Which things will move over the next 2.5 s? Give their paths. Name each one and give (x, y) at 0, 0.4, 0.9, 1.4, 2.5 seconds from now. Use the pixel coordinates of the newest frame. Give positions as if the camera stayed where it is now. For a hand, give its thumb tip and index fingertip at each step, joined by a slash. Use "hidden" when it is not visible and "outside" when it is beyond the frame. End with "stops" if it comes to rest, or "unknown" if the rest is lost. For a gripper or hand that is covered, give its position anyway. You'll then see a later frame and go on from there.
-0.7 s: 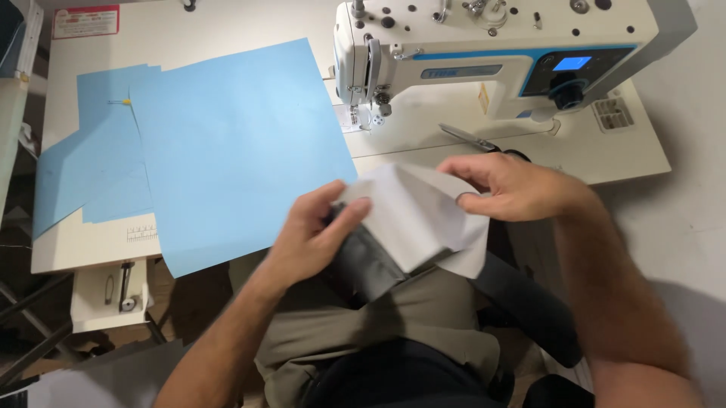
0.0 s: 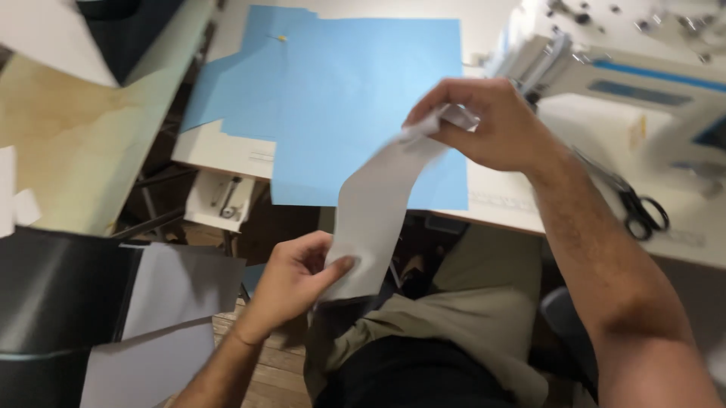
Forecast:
white and black fabric piece: (374, 215) (505, 184) (496, 177) (484, 207) (495, 214)
left hand: (352, 267)/(349, 254) (437, 218)/(409, 177) (473, 210)/(460, 196) (456, 206)/(436, 189) (192, 218)/(186, 226)
right hand: (428, 123)/(424, 125) (566, 153)/(557, 140) (533, 132)/(513, 122) (510, 189)/(488, 172) (522, 213)/(513, 190)

